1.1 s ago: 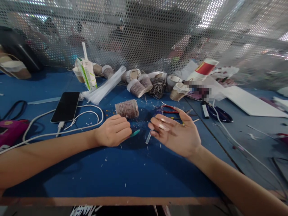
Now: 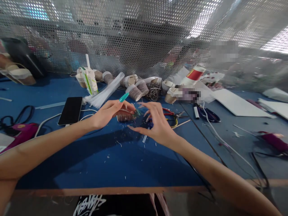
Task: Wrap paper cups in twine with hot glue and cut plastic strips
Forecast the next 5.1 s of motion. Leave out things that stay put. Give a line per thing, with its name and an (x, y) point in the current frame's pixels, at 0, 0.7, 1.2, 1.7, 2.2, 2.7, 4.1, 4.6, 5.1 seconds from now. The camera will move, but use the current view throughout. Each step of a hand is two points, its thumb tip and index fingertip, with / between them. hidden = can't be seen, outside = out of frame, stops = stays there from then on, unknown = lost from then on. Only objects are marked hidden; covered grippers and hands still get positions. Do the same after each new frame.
left hand: (160, 100)/(168, 110) (156, 91)/(162, 92) (162, 107)/(165, 106) (164, 110)/(155, 95) (166, 114)/(164, 105) (167, 117)/(166, 113) (155, 104)/(159, 99) (157, 101)/(159, 97) (159, 103)/(160, 101)
right hand: (168, 127)/(173, 108) (168, 97)/(172, 111) (177, 82)/(169, 92) (161, 105)/(170, 121) (172, 100)/(180, 115) (182, 92)/(178, 92) (172, 96)/(171, 99) (170, 99)/(171, 104) (178, 92)/(178, 101)

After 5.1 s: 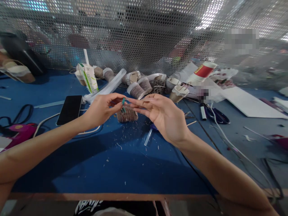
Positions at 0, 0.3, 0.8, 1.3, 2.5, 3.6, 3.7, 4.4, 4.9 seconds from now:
twine-wrapped cup with white trim and handle: (136, 91) (136, 91) (136, 91) (136, 91) (136, 91) (136, 91) (136, 91) (131, 94) (146, 80)
left hand: (159, 103)/(161, 100) (158, 101)/(161, 100) (156, 98)/(161, 99) (156, 99)/(159, 99) (159, 118)/(161, 102) (160, 117)/(161, 102) stops
right hand: (180, 93)/(180, 103) (171, 103)/(175, 108) (168, 109)/(173, 110) (181, 99)/(182, 101) (216, 88)/(221, 81) (215, 90)/(220, 90) (215, 90)/(221, 89) (168, 95)/(172, 85) (190, 87)/(203, 60)

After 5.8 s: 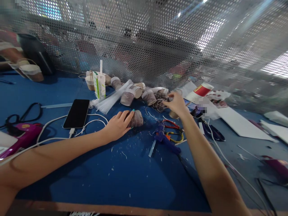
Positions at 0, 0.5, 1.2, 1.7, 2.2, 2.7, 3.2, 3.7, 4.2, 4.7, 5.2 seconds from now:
twine-wrapped paper cup: (135, 119) (134, 119) (138, 110) (137, 115) (135, 122) (132, 128) (131, 129) (130, 132) (128, 131) (124, 123) (127, 129)
bundle of translucent plastic strips: (114, 98) (114, 98) (114, 98) (114, 98) (114, 98) (114, 98) (114, 98) (114, 98) (114, 98) (107, 87) (136, 58)
left hand: (164, 125)/(167, 112) (164, 125)/(165, 111) (163, 108)/(164, 103) (169, 115)/(167, 101) (171, 123)/(168, 107) (167, 116)/(168, 118) (163, 117)/(170, 122) (164, 130)/(170, 122) (154, 106)/(153, 97) (142, 97)/(145, 91) (157, 83)/(164, 84)
right hand: (196, 101)/(201, 96) (202, 97)/(204, 99) (206, 96)/(208, 95) (207, 94)/(208, 94) (203, 100)/(208, 100) (217, 86)/(221, 95) (221, 86)/(224, 93) (194, 102)/(197, 102) (195, 100)/(198, 102) (166, 135)/(170, 115) (175, 125)/(184, 105)

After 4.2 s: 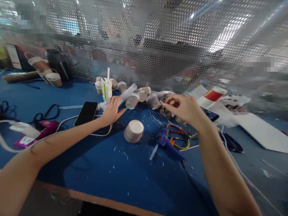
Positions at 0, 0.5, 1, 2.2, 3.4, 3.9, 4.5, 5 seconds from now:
twine-wrapped paper cup: (134, 131) (131, 123) (130, 127) stops
twine-wrapped cup with white trim and handle: (132, 101) (132, 101) hidden (132, 96) (141, 112) (143, 109) (146, 113) (142, 133)
bundle of translucent plastic strips: (124, 96) (120, 91) (143, 69) (142, 140) (144, 141) (137, 155) stops
left hand: (159, 110)/(158, 101) (149, 100)/(151, 95) (161, 88)/(167, 90) (168, 104)/(158, 96) (175, 121)/(178, 101) (174, 125)/(179, 100) (179, 131)/(186, 104) (182, 137)/(194, 101)
right hand: (197, 104)/(201, 106) (168, 138)/(173, 119) (176, 128)/(187, 109) (178, 129)/(179, 130) (181, 126)/(196, 119) (181, 130)/(194, 120) (185, 130)/(184, 125) (196, 134)/(191, 130)

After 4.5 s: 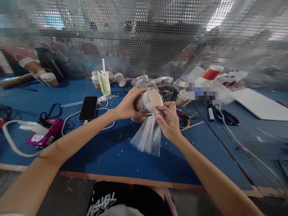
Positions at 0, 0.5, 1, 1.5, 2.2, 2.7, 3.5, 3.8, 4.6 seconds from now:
twine-wrapped paper cup: (137, 119) (137, 119) (137, 119) (137, 119) (137, 119) (132, 113) (130, 96) (126, 108) (117, 103)
twine-wrapped cup with white trim and handle: (148, 101) (148, 117) (147, 120) (149, 115) (119, 89) stops
bundle of translucent plastic strips: (148, 133) (148, 133) (148, 133) (148, 133) (148, 129) (148, 130) (148, 131) (145, 123) (141, 118)
left hand: (181, 116)/(185, 90) (185, 118)/(193, 83) (182, 126)/(195, 89) (184, 127)/(192, 95) (160, 98)/(163, 84) (170, 116)/(175, 104) (168, 95)/(166, 83) (164, 104)/(161, 96) (176, 113)/(171, 108)
right hand: (187, 114)/(186, 110) (197, 114)/(192, 114) (194, 116)/(189, 115) unknown

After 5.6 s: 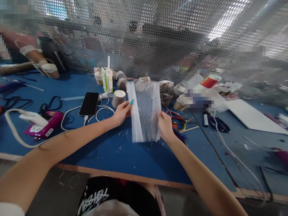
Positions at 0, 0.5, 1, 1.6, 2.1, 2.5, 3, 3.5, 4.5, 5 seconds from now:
bundle of translucent plastic strips: (145, 112) (145, 109) (145, 111) (150, 102) (151, 102) (158, 97) (156, 96) (145, 104) (141, 106) (140, 107)
left hand: (167, 103)/(169, 103) (169, 101)/(171, 104) (168, 112)/(170, 101) (169, 108)/(169, 106) (167, 106)/(162, 96) (174, 111)/(172, 97) (175, 118)/(173, 97) (173, 117)/(175, 105) (172, 116)/(170, 109) (173, 116)/(171, 109)
right hand: (190, 108)/(188, 116) (186, 111)/(188, 111) (179, 115)/(180, 113) (189, 110)/(192, 106) (193, 110)/(196, 107) (189, 108)/(191, 103) (190, 108)/(192, 103) (182, 111)/(189, 107) (207, 135)/(209, 125) (211, 124)/(207, 118)

